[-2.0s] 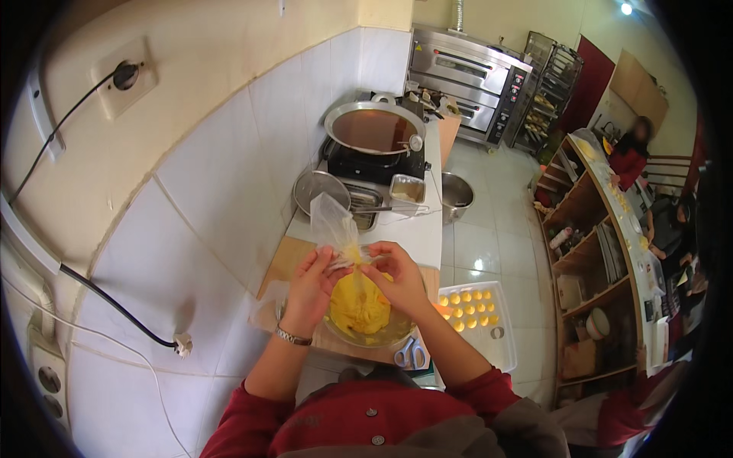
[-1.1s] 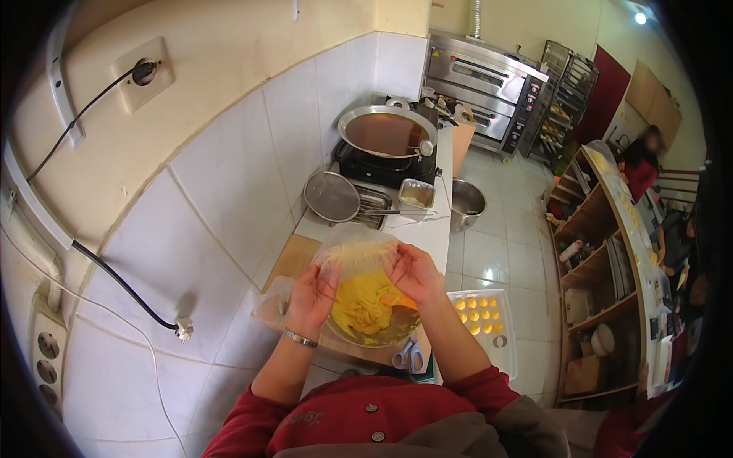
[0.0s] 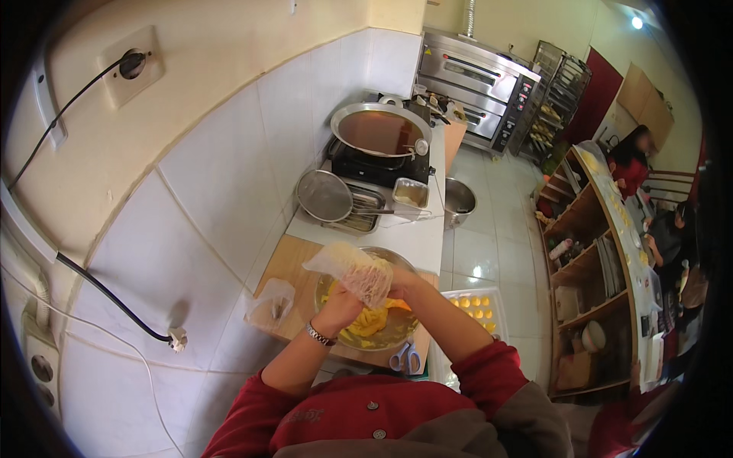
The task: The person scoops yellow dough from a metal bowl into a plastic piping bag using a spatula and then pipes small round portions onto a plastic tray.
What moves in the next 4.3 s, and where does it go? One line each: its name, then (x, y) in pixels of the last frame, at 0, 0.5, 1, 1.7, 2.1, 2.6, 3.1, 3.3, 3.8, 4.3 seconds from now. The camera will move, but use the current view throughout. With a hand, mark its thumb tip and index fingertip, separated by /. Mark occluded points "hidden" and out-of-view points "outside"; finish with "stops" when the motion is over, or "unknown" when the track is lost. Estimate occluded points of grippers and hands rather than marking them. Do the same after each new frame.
clear plastic piping bag with yellow dough: (355, 273) (363, 280) (357, 290) (363, 308) (329, 279) (339, 282) (300, 292) (301, 296) (299, 297) (310, 277)
orange spatula: (397, 303) (397, 303) (397, 303) (397, 303) (397, 303) (413, 281) (401, 302) (398, 301) (379, 308) (406, 257)
left hand: (369, 281)/(374, 268) (370, 296)/(369, 269) (358, 288)/(364, 269) (367, 316)/(380, 295) (356, 285)/(355, 260) (366, 279)/(363, 268) (334, 284)/(328, 268) (331, 288)/(325, 272) (330, 287)/(322, 269) (342, 273)/(331, 253)
right hand: (351, 269)/(343, 268) (360, 262)/(353, 260) (350, 272)/(339, 267) (360, 296)/(357, 295) (416, 296)/(431, 296) (436, 294)/(434, 296) (420, 308)/(424, 302) (416, 312)/(423, 308) (386, 318)/(397, 322) (425, 285)/(437, 292)

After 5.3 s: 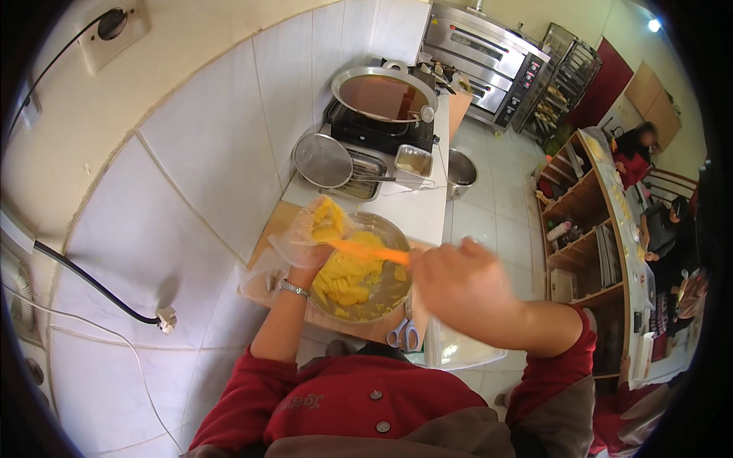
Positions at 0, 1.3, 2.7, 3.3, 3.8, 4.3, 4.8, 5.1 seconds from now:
clear plastic piping bag with yellow dough: (315, 230) (305, 216) (292, 266) (285, 278) (314, 204) (341, 230) (338, 227) (330, 219)
orange spatula: (372, 251) (395, 260) (397, 245) (366, 277) (390, 265) (427, 213) (370, 247) (396, 245)
left hand: (347, 231)/(327, 201) (338, 220)/(316, 183) (290, 250)/(298, 238) (284, 258)/(291, 249) (340, 224)/(333, 172) (374, 243)/(360, 202) (370, 237)/(354, 200) (357, 221)/(344, 195)
right hand: (436, 277)/(436, 270) (425, 264)/(427, 268) (418, 251)/(421, 247) (383, 274)/(392, 277) (416, 266)/(420, 274) (475, 216)/(478, 223) (414, 275)/(413, 267) (459, 270)/(462, 268)

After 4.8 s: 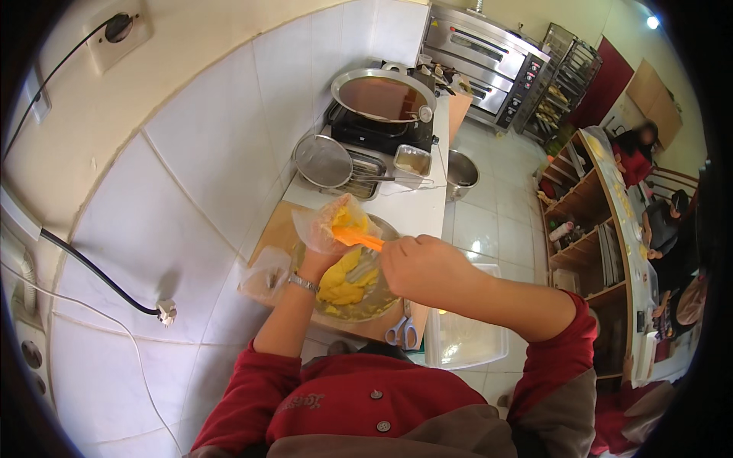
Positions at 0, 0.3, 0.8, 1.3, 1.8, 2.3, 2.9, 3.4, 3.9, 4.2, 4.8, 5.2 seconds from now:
clear plastic piping bag with yellow dough: (334, 224) (327, 216) (308, 216) (306, 217) (305, 226) (327, 229) (319, 222) (326, 233) (329, 227) (343, 215) (339, 213) (335, 217)
orange spatula: (361, 238) (381, 232) (390, 279) (364, 274) (408, 219) (358, 257) (401, 261) (391, 276) stops
left hand: (366, 234)/(350, 197) (353, 218)/(340, 193) (330, 222)/(323, 192) (332, 228)/(320, 192) (334, 238)/(321, 201) (359, 246)/(344, 210) (342, 233)/(332, 206) (346, 245)/(341, 216) (344, 247)/(341, 225) (346, 220)/(348, 211) (325, 219)/(333, 209) (322, 215)/(321, 211)
right hand: (407, 268)/(405, 260) (449, 261)/(453, 259) (411, 273)/(419, 267) (389, 283)/(405, 296) (446, 241)/(456, 257) (407, 277)/(409, 274) (418, 264)/(433, 266) (364, 223)/(356, 234) (375, 194)/(372, 205) (372, 232)/(363, 204) (372, 195)/(362, 206) (348, 219)/(348, 212)

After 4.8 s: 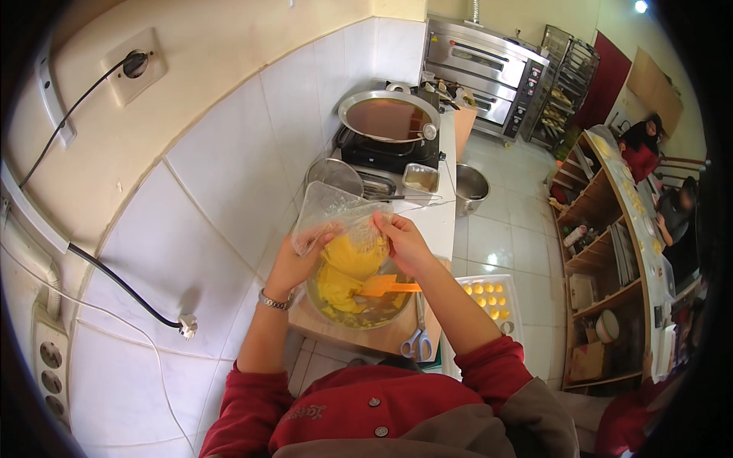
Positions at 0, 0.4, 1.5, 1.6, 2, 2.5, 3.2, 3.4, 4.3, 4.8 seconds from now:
clear plastic piping bag with yellow dough: (347, 232) (343, 236) (344, 234) (351, 234) (352, 238) (337, 241) (341, 250) (338, 253) (343, 241) (343, 247)
left hand: (333, 239)/(340, 229) (330, 235)/(330, 231) (359, 233)/(360, 225) (356, 232)/(356, 223) (343, 233)/(344, 228) (353, 256)/(359, 229) (331, 179)/(332, 208) (358, 178)/(344, 208) (352, 190)/(339, 221) (339, 184)/(332, 219)
right hand: (377, 214)/(368, 225) (355, 238)/(355, 231) (347, 251)/(342, 240) (354, 241)/(347, 237) (354, 241)/(353, 227) (343, 244)/(343, 226) (329, 265)/(335, 238) (339, 236)/(329, 229) (336, 255)/(331, 243) (335, 253)/(328, 237)

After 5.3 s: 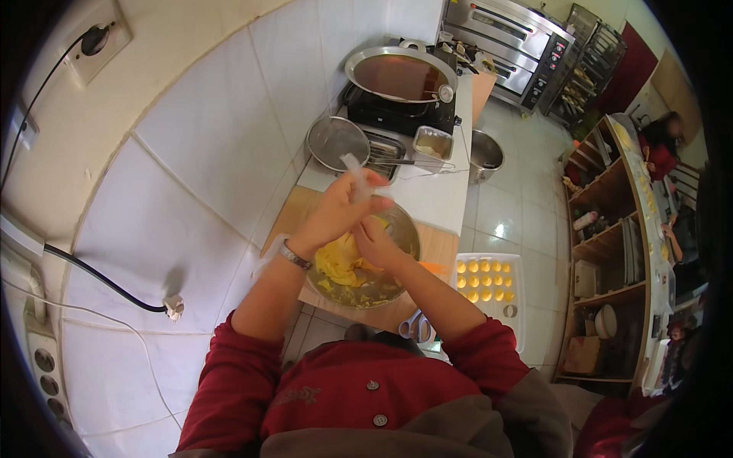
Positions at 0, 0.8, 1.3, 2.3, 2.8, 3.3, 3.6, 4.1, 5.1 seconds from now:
clear plastic piping bag with yellow dough: (360, 220) (349, 221) (349, 216) (340, 223) (336, 221) (364, 210) (370, 210) (397, 196) (374, 187)
clear piping bag with metal nozzle: (270, 256) (270, 256) (270, 256) (270, 256) (270, 256) (270, 256) (270, 256) (277, 259) (261, 269)
left hand: (373, 194)/(365, 193) (366, 247)/(360, 216) (362, 243)/(357, 217) (339, 222)/(343, 216) (346, 219)/(350, 208) (370, 209)/(363, 198) (363, 213)/(366, 199) (281, 280)/(276, 286) (293, 247)/(291, 253)
right hand: (345, 223)/(338, 227) (355, 210)/(356, 201) (351, 215)/(352, 216) (352, 217)/(350, 211) (341, 218)/(352, 186) (335, 238)/(338, 204) (342, 222)/(336, 210) (380, 182)/(379, 215) (362, 184)/(372, 209)

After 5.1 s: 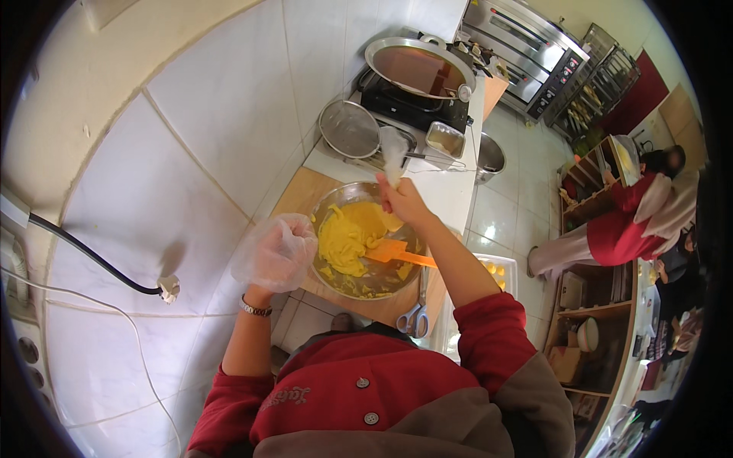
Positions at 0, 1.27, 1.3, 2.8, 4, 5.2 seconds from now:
clear plastic piping bag with yellow dough: (392, 177) (426, 174) (425, 175) (372, 206) (365, 210) (390, 214)
clear piping bag with metal nozzle: (275, 252) (368, 218) (366, 217) (369, 209) (384, 204) (415, 210)
left hand: (308, 231)/(303, 237) (417, 210)/(401, 204) (418, 210)/(402, 202) (386, 239)/(381, 200) (378, 192)/(375, 146) (411, 233)/(401, 179)
right hand: (381, 172)/(387, 199) (448, 120)/(453, 161) (446, 119)/(450, 162) (394, 160)/(398, 148) (358, 203)/(361, 194) (356, 223)/(356, 193)

